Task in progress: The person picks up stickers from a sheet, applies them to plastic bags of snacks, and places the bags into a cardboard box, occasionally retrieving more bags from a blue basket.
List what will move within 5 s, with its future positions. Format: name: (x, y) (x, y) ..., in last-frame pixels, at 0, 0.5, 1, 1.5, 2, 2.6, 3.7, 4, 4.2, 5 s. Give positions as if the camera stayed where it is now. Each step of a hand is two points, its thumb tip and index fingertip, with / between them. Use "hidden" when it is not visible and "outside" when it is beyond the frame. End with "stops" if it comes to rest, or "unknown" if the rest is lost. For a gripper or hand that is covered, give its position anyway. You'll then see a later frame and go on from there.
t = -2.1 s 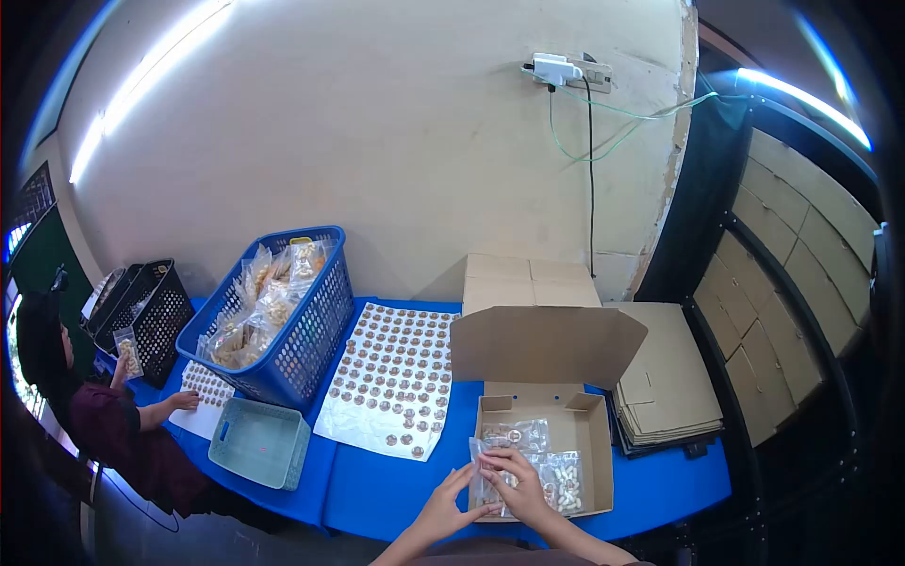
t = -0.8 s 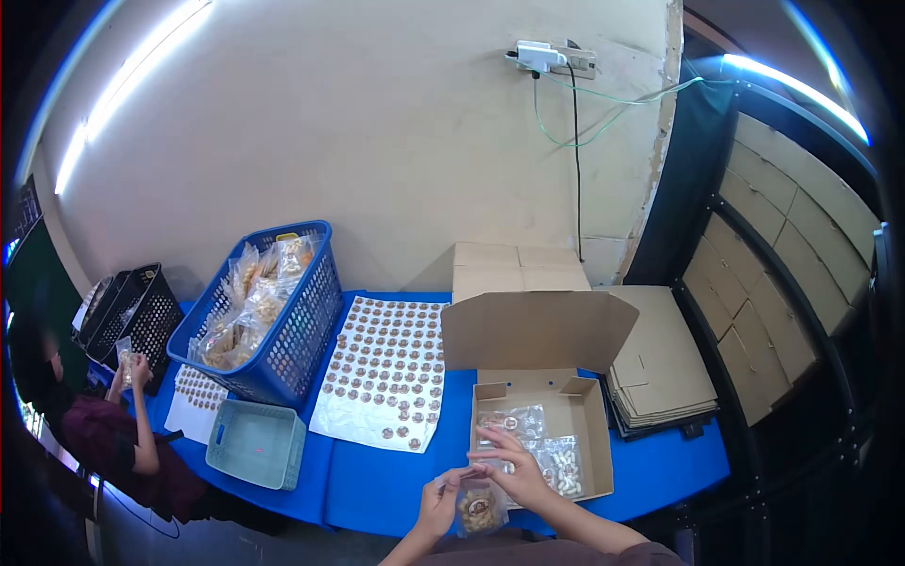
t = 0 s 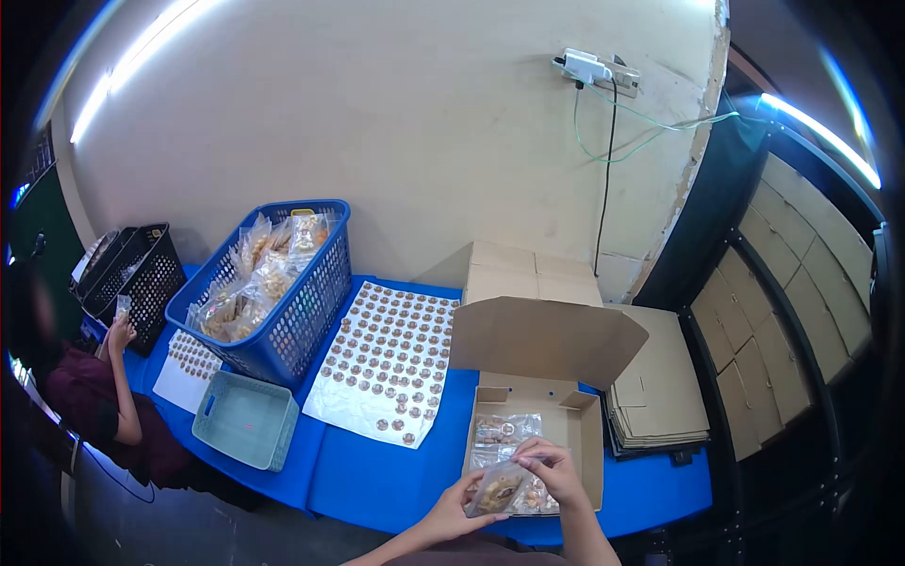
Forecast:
clear bag of pale cashews: (499, 488) (483, 473) (476, 475) (484, 457) (476, 500) (471, 476) (473, 482) (479, 489) stops
left hand: (499, 508)/(492, 473) (459, 470)/(464, 458) (486, 512)/(474, 460) (463, 471)/(467, 452) (469, 477)/(474, 467) (476, 479)/(469, 448) (487, 497)/(472, 457) (474, 483)/(487, 472) (470, 478)/(483, 464) (481, 483)/(487, 466)
right hand: (520, 464)/(514, 460) (514, 447)/(507, 434) (474, 462)/(493, 420) (506, 448)/(496, 446) (488, 456)/(492, 438) (487, 463)/(485, 446) (480, 488)/(480, 452) (484, 481)/(484, 457) (502, 463)/(489, 461) (496, 463)/(492, 454)

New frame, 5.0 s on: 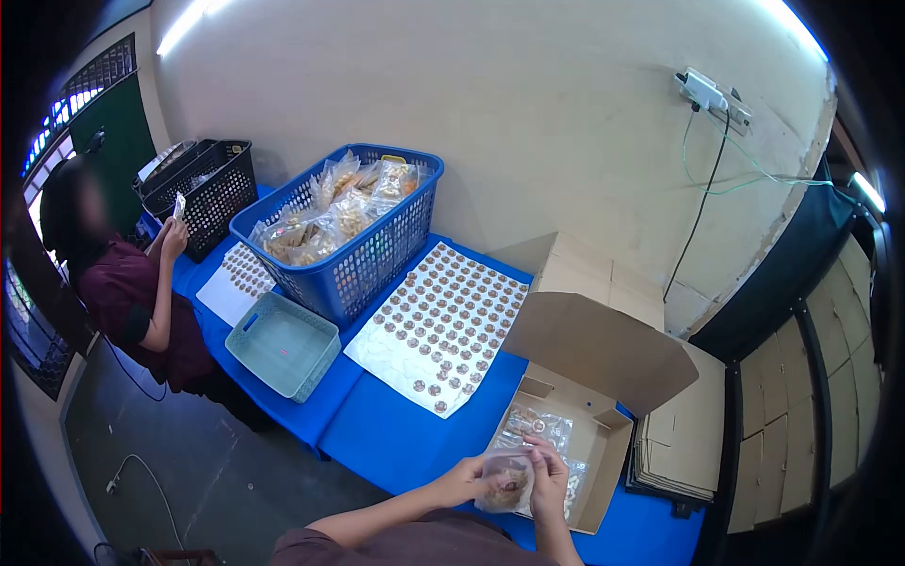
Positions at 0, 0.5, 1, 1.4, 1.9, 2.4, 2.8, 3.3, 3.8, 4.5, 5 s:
clear bag of pale cashews: (505, 481) (501, 460) (511, 485) (512, 478) (512, 477) (509, 487) (509, 447) (501, 464) (509, 465) (514, 477) (581, 440)
left hand: (504, 472)/(514, 457) (499, 462)/(501, 464) (488, 464)/(517, 446) (498, 459)/(511, 450) (511, 490)/(520, 467) (502, 464)/(517, 447) (512, 475)/(507, 440) (493, 456)/(499, 452) (509, 488)/(508, 452) (507, 501)/(513, 469) (465, 449)/(472, 435)
right hand: (524, 457)/(522, 447) (509, 467)/(502, 458) (542, 467)/(535, 464) (545, 462)/(532, 455) (513, 472)/(550, 442) (544, 457)/(527, 451) (560, 456)/(545, 434) (515, 464)/(502, 453) (518, 466)/(517, 461) (561, 466)/(565, 448) (623, 443)/(629, 440)

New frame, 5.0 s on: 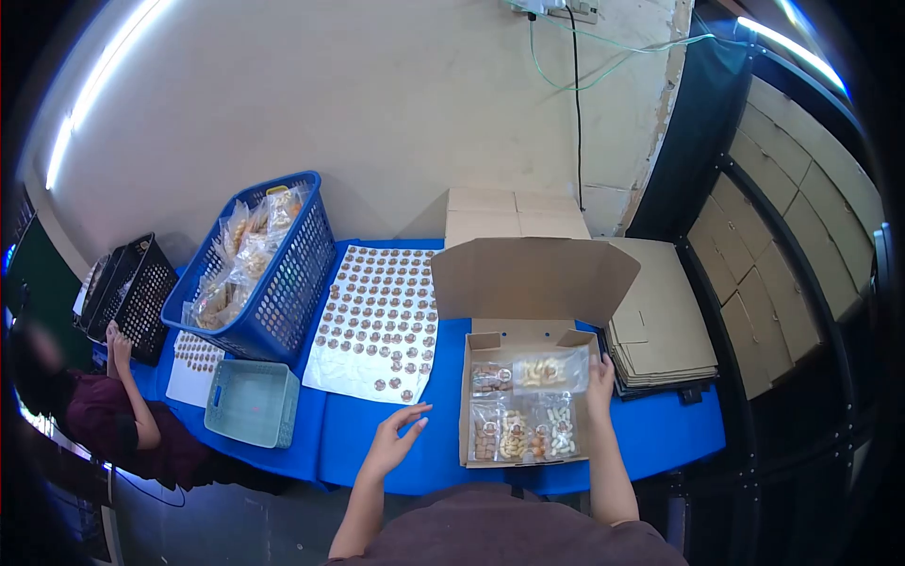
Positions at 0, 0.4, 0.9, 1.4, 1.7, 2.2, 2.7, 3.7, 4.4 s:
clear bag of orange snacks: hidden hidden hidden hidden hidden hidden (224, 289) (492, 411) (490, 395)
left hand: (428, 426)/(430, 411) (395, 396)/(398, 386) (239, 305)/(233, 309) (247, 289)/(233, 283) (256, 287)/(247, 290) (254, 300)/(255, 315) (243, 276)/(262, 290) (459, 406)/(460, 397) (479, 424)/(465, 389)
right hand: (590, 359)/(597, 353) (565, 379)/(564, 374) (537, 395)/(546, 377) (543, 382)/(556, 361) (551, 382)/(563, 362) (551, 387)/(563, 371) (556, 388)/(574, 369) (511, 398)/(504, 391) (511, 382)/(507, 381)

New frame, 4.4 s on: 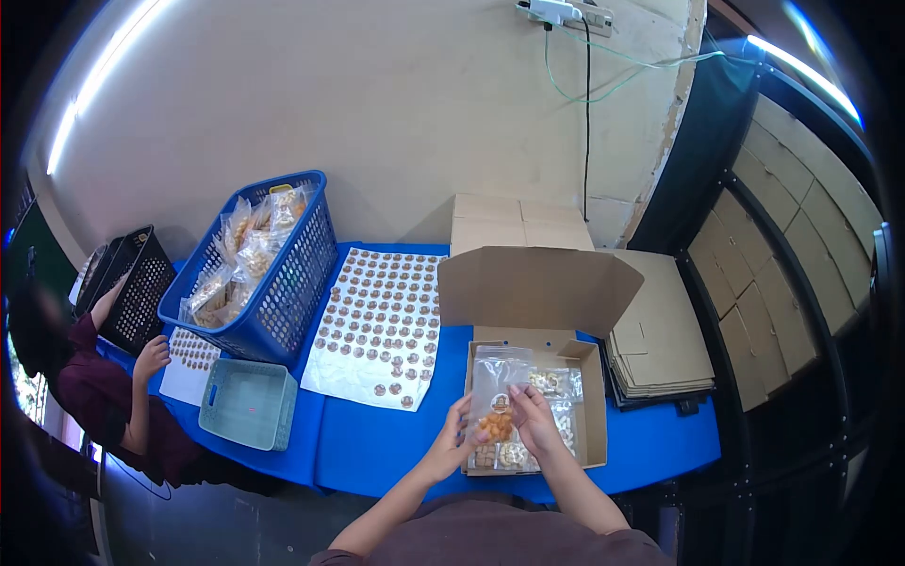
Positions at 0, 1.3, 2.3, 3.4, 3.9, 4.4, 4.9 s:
clear bag of orange snacks: (496, 403) (487, 435) (488, 453) (488, 424) (497, 434) (496, 420) (493, 457)
left hand: (485, 432)/(471, 397) (479, 427)/(478, 421) (477, 442)/(480, 433) (494, 441)/(489, 421) (461, 421)/(468, 402) (509, 452)/(489, 400) (468, 426)/(490, 432)
right hand: (517, 391)/(512, 390) (491, 418)/(480, 412) (498, 442)/(491, 440) (484, 428)/(489, 404) (523, 401)/(494, 402) (505, 420)/(499, 387) (500, 416)/(490, 418)

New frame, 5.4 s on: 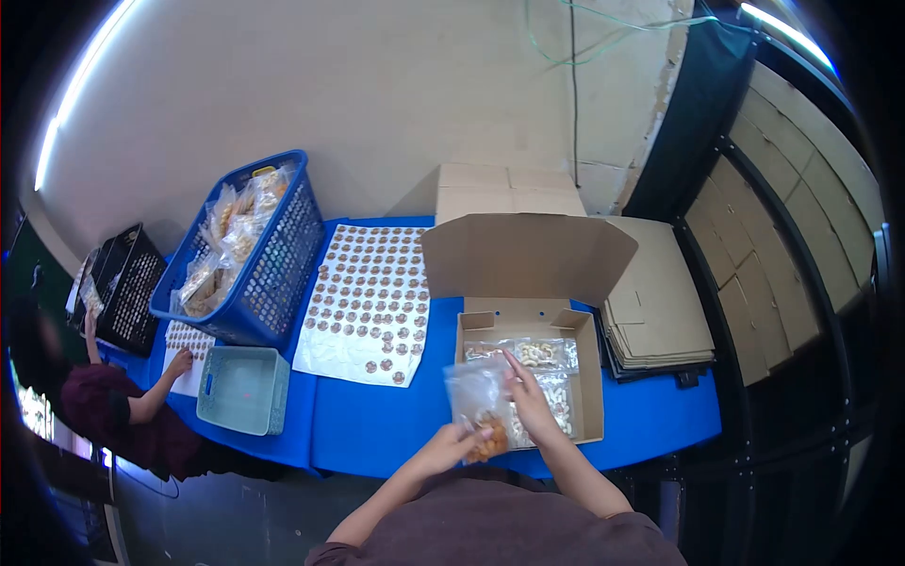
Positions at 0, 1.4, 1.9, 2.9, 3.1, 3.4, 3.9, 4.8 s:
clear bag of orange snacks: (481, 410) (436, 371) (519, 397) (565, 408) stops
clear bag of white cashews: (557, 405) (549, 410) (547, 419) (538, 413) (536, 410) (545, 410) stops
left hand: (490, 432)/(492, 432) (435, 383)/(438, 377) (513, 409)/(512, 402) (522, 442)/(529, 424) (523, 443)/(532, 423) (521, 441)/(526, 423) (515, 429)/(526, 405) (511, 423)/(516, 402)
right hand: (510, 371)/(506, 359) (544, 405)/(560, 383) (544, 383)/(540, 373) (557, 397)/(578, 370) (538, 410)/(562, 384) (550, 407)/(575, 382) (538, 405)/(553, 391) (528, 412)/(537, 390)

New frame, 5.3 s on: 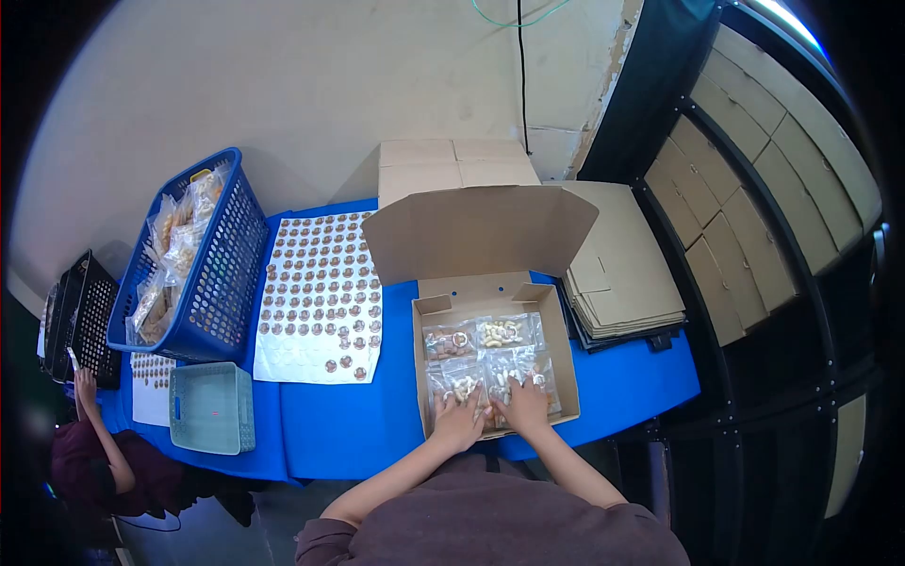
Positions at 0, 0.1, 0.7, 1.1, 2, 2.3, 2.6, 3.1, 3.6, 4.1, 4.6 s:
left hand: (484, 414)/(477, 385) (482, 415)/(476, 390) (466, 417)/(473, 388) (406, 375)/(407, 355) (194, 318)/(194, 312) (192, 314)/(192, 311) (187, 316)/(185, 315) (184, 315)/(182, 317) (178, 312)/(173, 315) (146, 308)/(132, 299) (143, 294)/(132, 277)
right hand: (495, 399)/(513, 377) (495, 403)/(513, 378) (493, 414)/(486, 388) (504, 388)/(507, 385) (511, 379)/(510, 374) (501, 384)/(499, 379) (498, 381)/(496, 376) (493, 381)/(492, 379) (507, 359)/(507, 359) (502, 369)/(506, 367) (506, 362)/(509, 362)

